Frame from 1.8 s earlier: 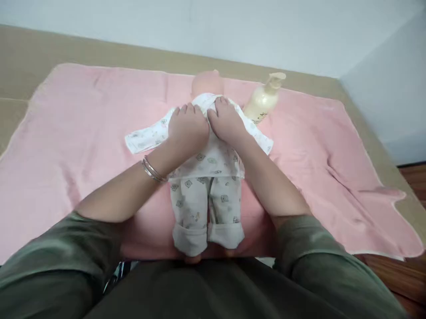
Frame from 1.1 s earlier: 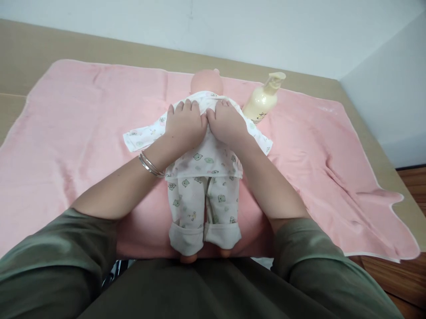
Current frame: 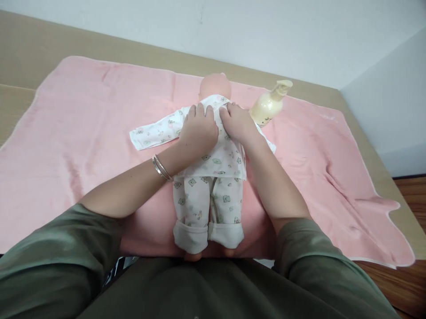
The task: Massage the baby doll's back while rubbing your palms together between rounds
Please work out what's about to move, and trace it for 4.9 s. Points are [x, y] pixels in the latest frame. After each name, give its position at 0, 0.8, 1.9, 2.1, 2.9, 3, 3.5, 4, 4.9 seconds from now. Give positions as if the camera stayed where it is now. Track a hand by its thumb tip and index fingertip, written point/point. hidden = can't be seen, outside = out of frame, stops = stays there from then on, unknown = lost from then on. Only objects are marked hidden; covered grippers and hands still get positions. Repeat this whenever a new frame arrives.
left hand: [212, 121]/[212, 114] [207, 122]/[212, 122] [203, 108]/[207, 112] [204, 108]/[207, 114] [197, 106]/[201, 112] [201, 111]/[204, 115] [201, 106]/[204, 113] [200, 107]/[205, 116] [203, 107]/[206, 113]
right hand: [223, 106]/[222, 109] [218, 112]/[220, 110] [216, 119]/[209, 115] [219, 109]/[220, 98] [212, 128]/[210, 110] [215, 125]/[210, 113] [209, 123]/[209, 106] [208, 121]/[213, 105] [215, 110]/[219, 94]

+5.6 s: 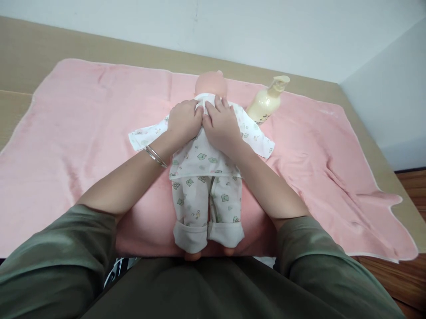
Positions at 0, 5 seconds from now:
right hand: [203, 110]/[203, 102] [218, 101]/[216, 67]

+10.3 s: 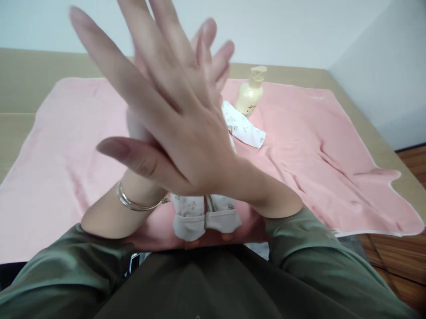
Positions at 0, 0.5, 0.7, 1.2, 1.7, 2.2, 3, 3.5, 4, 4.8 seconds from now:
baby doll in white printed pajamas: [208, 197] [208, 197] [208, 197] [208, 197] [203, 159] stops

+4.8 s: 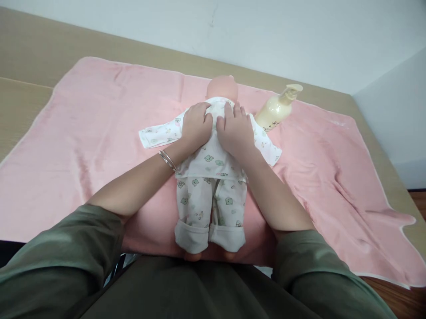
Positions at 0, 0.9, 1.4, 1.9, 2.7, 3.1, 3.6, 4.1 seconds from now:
left hand: [206, 114]/[213, 107] [211, 113]/[212, 107] [216, 122]/[219, 121] [214, 120]/[214, 119] [215, 123]/[219, 119] [210, 112]/[212, 115] [212, 115]/[214, 114] [209, 112]/[211, 119]
right hand: [220, 115]/[224, 101] [226, 112]/[232, 104] [225, 116]/[233, 103] [228, 114]/[230, 106] [223, 116]/[232, 102] [220, 120]/[223, 106] [220, 116]/[228, 102] [216, 121]/[222, 107]

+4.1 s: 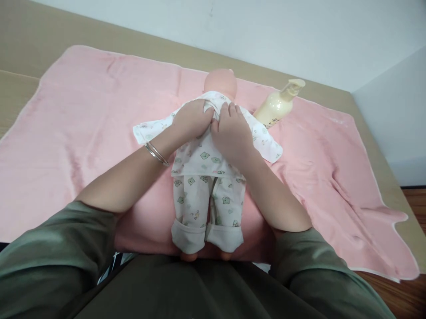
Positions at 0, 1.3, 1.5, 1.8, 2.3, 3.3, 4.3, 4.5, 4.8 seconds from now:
left hand: [208, 108]/[210, 115] [212, 115]/[217, 110] [210, 115]/[213, 116] [212, 118]/[215, 120] [211, 107]/[209, 111] [211, 108]/[211, 105] [214, 112]/[211, 115] [215, 117]/[212, 118] [212, 108]/[210, 112]
right hand: [215, 117]/[222, 103] [221, 115]/[225, 119] [222, 114]/[223, 119] [223, 109]/[223, 110] [223, 111]/[220, 106] [221, 122]/[216, 127] [224, 111]/[219, 114] [225, 109]/[224, 116] [221, 119]/[220, 131]

